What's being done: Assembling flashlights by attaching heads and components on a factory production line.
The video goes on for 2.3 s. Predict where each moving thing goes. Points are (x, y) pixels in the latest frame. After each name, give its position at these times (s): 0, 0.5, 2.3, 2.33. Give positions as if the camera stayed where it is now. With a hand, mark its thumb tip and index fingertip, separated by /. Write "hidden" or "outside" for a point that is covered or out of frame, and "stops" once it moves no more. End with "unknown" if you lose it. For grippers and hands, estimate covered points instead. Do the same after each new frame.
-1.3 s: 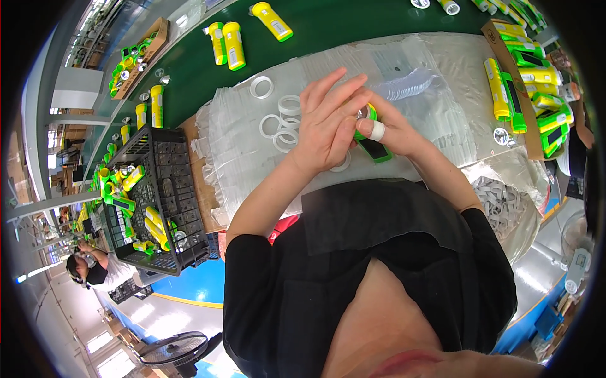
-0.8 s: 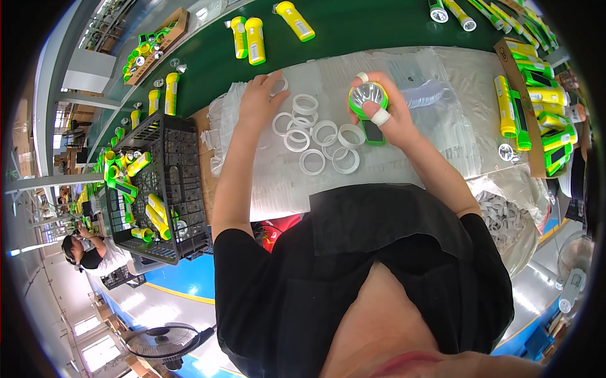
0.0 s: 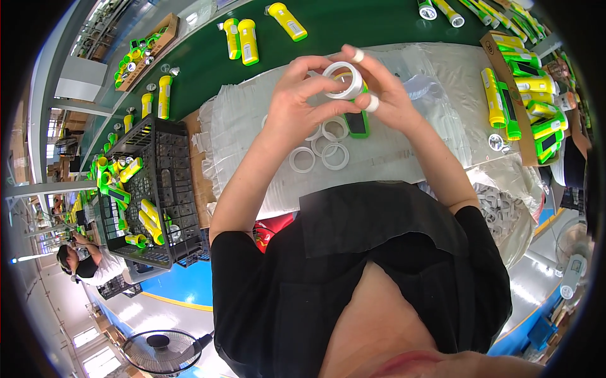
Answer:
green and yellow flashlight: (355, 108) (369, 111) outside outside
white plastic ring: (342, 80) (377, 86) outside outside
left hand: (350, 108)/(345, 84) (386, 110)/(377, 85) (289, 11)/outside (281, 13)/outside
right hand: (358, 93)/(347, 55) (401, 92)/(384, 77) outside outside

